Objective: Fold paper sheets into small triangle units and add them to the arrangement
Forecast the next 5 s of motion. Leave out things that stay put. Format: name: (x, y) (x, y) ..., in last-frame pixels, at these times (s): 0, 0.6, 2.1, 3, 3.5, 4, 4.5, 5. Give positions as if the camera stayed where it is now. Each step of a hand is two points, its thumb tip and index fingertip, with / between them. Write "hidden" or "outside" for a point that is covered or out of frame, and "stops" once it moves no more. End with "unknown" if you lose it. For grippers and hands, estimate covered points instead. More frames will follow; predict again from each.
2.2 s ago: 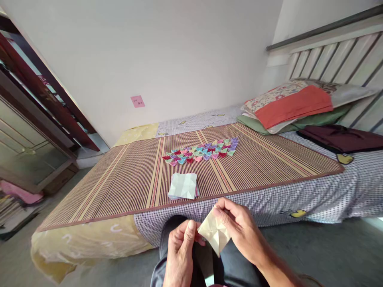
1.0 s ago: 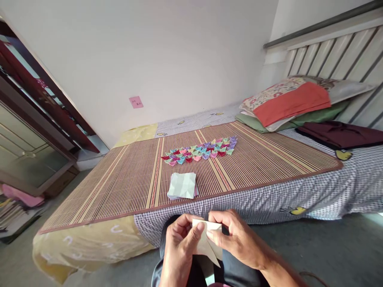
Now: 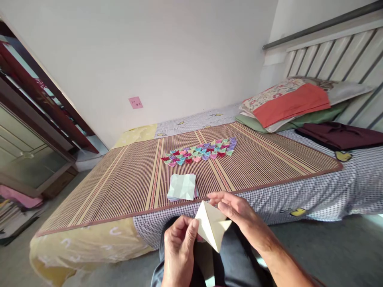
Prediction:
pale yellow origami paper: (211, 225) (203, 211) (200, 221) (207, 228) (209, 232) (210, 233) (201, 225) (195, 221)
left hand: (198, 218)/(198, 237) (203, 221)/(203, 234) (199, 220)/(197, 220) (206, 226)/(204, 234) (210, 233)/(205, 242) (210, 229)/(207, 240) (203, 223)/(201, 230) (197, 220)/(193, 225)
right hand: (217, 201)/(209, 201) (202, 211)/(199, 212) (205, 219)/(210, 224) (211, 219)/(216, 222) (211, 220)/(217, 225) (207, 225)/(218, 228) (211, 215)/(216, 232) (203, 222)/(215, 236)

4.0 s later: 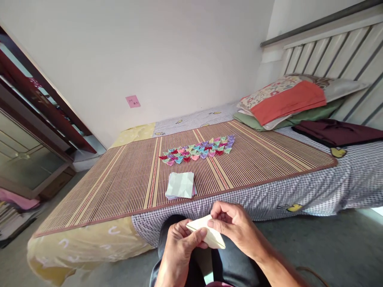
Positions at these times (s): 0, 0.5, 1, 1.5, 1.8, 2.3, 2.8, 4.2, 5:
pale yellow origami paper: (208, 230) (199, 223) (193, 218) (199, 223) (202, 227) (202, 222) (201, 223) (197, 226) (202, 221)
left hand: (208, 226)/(205, 237) (201, 221)/(199, 227) (194, 218)/(191, 223) (201, 223)/(200, 229) (204, 227)/(200, 238) (205, 230)/(201, 232) (207, 232)/(204, 230) (191, 236)/(191, 220) (198, 225)/(196, 222)
right hand: (204, 222)/(215, 224) (208, 212)/(214, 229) (201, 220)/(213, 232) (201, 217)/(213, 229) (201, 219)/(211, 226) (204, 215)/(213, 226) (202, 216)/(210, 227) (203, 216)/(211, 229) (209, 216)/(214, 227)

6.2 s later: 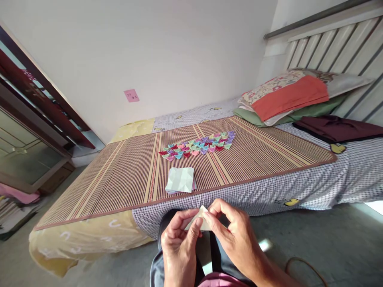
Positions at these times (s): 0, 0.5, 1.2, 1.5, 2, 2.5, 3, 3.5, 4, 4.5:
pale yellow origami paper: (202, 219) (202, 222) (207, 212) (200, 224) (199, 215) (197, 215) (199, 215) (204, 219) (207, 222) (209, 220)
left hand: (201, 216)/(198, 213) (207, 223)/(196, 207) (187, 215)/(195, 220) (210, 222)/(203, 232) (201, 216)/(200, 224) (197, 214)/(194, 226) (200, 215)/(197, 227) (199, 211)/(200, 231) (203, 213)/(203, 226) (207, 212)/(204, 222)
right hand: (205, 210)/(213, 225) (206, 210)/(209, 222) (212, 201)/(213, 211) (203, 215)/(205, 227) (196, 219)/(205, 223) (215, 200)/(216, 211) (202, 213)/(206, 215) (203, 214)/(214, 223) (214, 201)/(222, 218) (204, 211)/(208, 224)

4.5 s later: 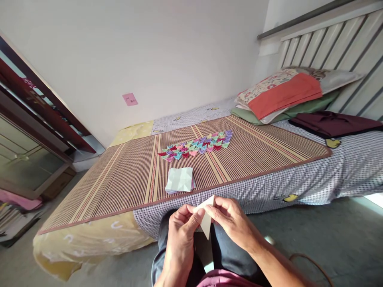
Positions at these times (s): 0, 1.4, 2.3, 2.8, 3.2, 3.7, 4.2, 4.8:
pale yellow origami paper: (206, 216) (208, 214) (214, 215) (209, 211) (209, 210) (213, 216) (215, 215) (210, 222)
left hand: (204, 208)/(202, 219) (203, 211)/(202, 221) (206, 209)/(206, 223) (203, 204)/(204, 214) (203, 203)/(204, 213) (202, 206)/(206, 219) (203, 207)/(205, 223) (206, 209)/(213, 216)
right hand: (201, 208)/(206, 220) (205, 206)/(212, 216) (215, 194)/(224, 212) (214, 206)/(207, 209) (216, 211)/(209, 210) (214, 210)/(208, 211) (212, 213)/(204, 209) (214, 214)/(201, 212)

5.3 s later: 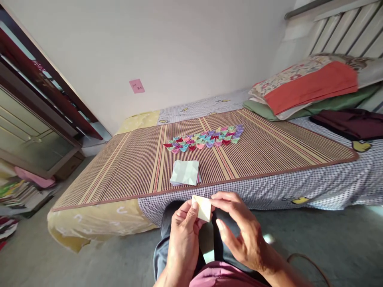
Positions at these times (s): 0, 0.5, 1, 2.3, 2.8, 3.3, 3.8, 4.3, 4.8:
pale yellow origami paper: (203, 208) (209, 213) (214, 221) (212, 205) (213, 221) (215, 222) (212, 221) (212, 220) (213, 217)
left hand: (201, 199)/(206, 203) (204, 203)/(208, 212) (211, 207)/(211, 225) (217, 208)/(226, 216) (211, 210)/(213, 218) (212, 210)/(213, 219) (207, 204)/(204, 215) (214, 206)/(211, 218) (214, 206)/(215, 220)
right hand: (221, 217)/(210, 203) (215, 204)/(214, 212) (212, 205)/(213, 216) (216, 203)/(223, 215) (214, 211)/(226, 225) (216, 210)/(225, 225) (224, 216)/(214, 213) (219, 219)/(216, 228) (217, 214)/(223, 224)

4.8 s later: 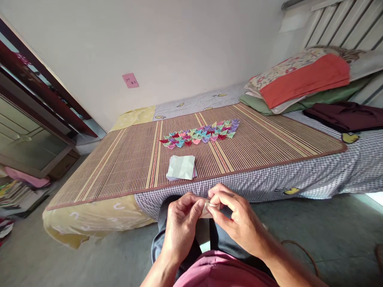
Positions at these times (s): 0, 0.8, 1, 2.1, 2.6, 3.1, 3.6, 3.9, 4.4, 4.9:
left hand: (207, 198)/(208, 211) (206, 202)/(214, 208) (206, 202)/(214, 208) (203, 201)/(206, 201) (210, 201)/(208, 212) (205, 197)/(210, 213) (211, 205)/(207, 217) (204, 201)/(201, 218) (214, 212)/(205, 218) (207, 206)/(201, 217)
right hand: (211, 206)/(216, 215) (212, 207)/(215, 219) (213, 205)/(215, 217) (202, 205)/(209, 214) (208, 196)/(211, 205) (212, 194)/(214, 204) (209, 197)/(214, 208) (209, 199)/(219, 212) (208, 200)/(219, 214) (205, 205)/(213, 213)

